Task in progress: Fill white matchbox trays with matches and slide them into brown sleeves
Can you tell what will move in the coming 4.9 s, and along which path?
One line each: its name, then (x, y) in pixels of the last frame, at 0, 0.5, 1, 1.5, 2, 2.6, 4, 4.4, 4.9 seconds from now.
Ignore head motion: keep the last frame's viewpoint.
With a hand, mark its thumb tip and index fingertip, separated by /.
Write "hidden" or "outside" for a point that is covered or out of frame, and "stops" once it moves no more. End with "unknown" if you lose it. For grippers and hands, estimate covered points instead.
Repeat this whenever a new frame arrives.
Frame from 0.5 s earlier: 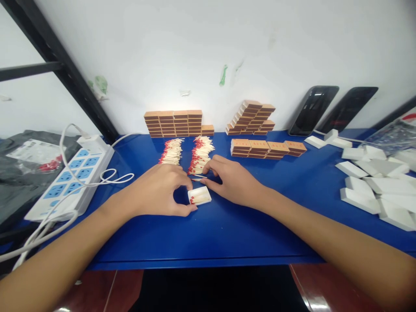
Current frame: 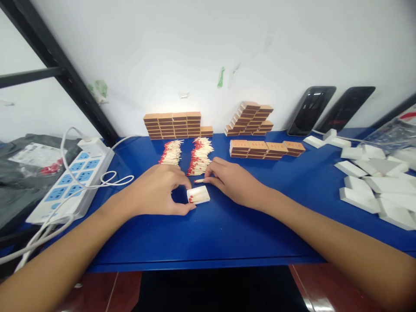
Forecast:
white matchbox tray: (198, 195) (198, 192) (198, 183) (197, 182) (200, 184) (200, 187) (201, 195) (198, 190) (198, 186)
small bunch of red-tipped matches: (200, 180) (202, 174) (204, 171) (204, 172) (199, 184) hidden hidden hidden hidden
left hand: (193, 205)/(190, 195) (194, 199)/(190, 189) (194, 191)/(189, 181) (194, 191)/(190, 180) (195, 192)/(191, 184) (197, 194)/(191, 185) (196, 204)/(190, 195) (194, 198)/(189, 190) (195, 195)/(191, 185)
right hand: (207, 178)/(208, 180) (214, 173)/(215, 174) (216, 168)/(218, 169) (216, 169)/(217, 170) (207, 180)/(209, 182) (204, 183)/(206, 185) (203, 180)/(204, 180) (209, 174)/(210, 176) (209, 178)/(211, 180)

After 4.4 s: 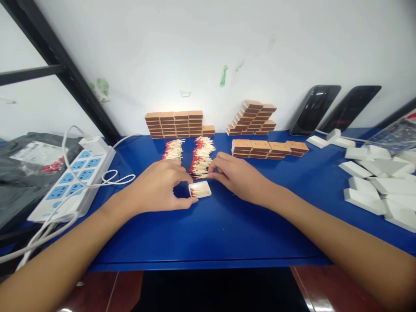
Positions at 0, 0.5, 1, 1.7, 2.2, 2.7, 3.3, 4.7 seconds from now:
right hand: (211, 173)/(212, 176) (211, 177)/(213, 180) (206, 182)/(206, 183) (206, 184)/(207, 186) (212, 179)/(208, 181) (211, 178)/(211, 181) stops

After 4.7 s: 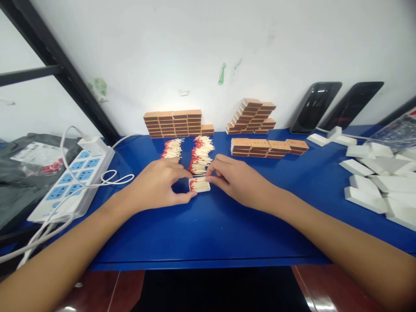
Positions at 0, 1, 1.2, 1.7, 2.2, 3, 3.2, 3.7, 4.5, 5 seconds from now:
left hand: (194, 191)/(192, 182) (196, 197)/(193, 188) (195, 196)/(192, 188) (194, 195)/(192, 185) (196, 199)/(192, 190) (196, 197)/(193, 188) stops
right hand: (209, 177)/(211, 179) (207, 176)/(206, 179) (209, 175)/(209, 178) (214, 170)/(214, 172) (211, 176)/(213, 178) (212, 176)/(216, 179) (212, 176)/(217, 180) (211, 181)/(215, 180) (210, 177)/(214, 181) (210, 178)/(214, 182)

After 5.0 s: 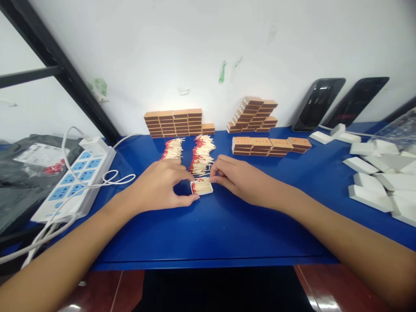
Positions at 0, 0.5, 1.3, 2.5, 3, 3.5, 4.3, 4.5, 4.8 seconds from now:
right hand: (211, 177)/(216, 181) (209, 180)/(215, 183) (210, 178)/(209, 177) (213, 172)/(215, 175) (208, 183)/(209, 184) (207, 184)/(210, 186) (205, 176)/(205, 177) (211, 173)/(210, 174) (214, 172)/(216, 175)

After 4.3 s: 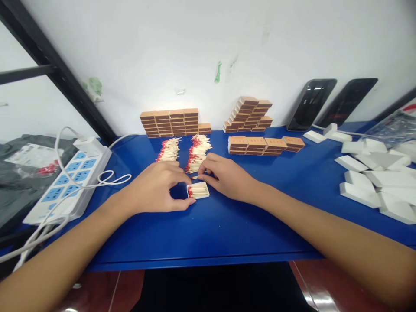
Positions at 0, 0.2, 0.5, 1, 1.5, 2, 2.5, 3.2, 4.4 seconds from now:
right hand: (201, 176)/(201, 177) (207, 173)/(207, 173) (211, 172)/(212, 174) (202, 178)/(204, 179) (203, 180)/(207, 183) (203, 175)/(198, 173) (201, 176)/(200, 177) (203, 176)/(205, 178) (209, 170)/(216, 175)

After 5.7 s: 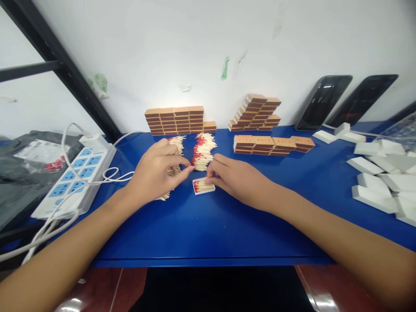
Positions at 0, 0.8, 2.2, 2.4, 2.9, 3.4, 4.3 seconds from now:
left hand: (192, 166)/(190, 167) (194, 168)/(191, 169) (198, 168)/(196, 165) (198, 168)/(196, 166) (200, 170)/(196, 167) (206, 176)/(203, 166) (203, 197)/(199, 184)

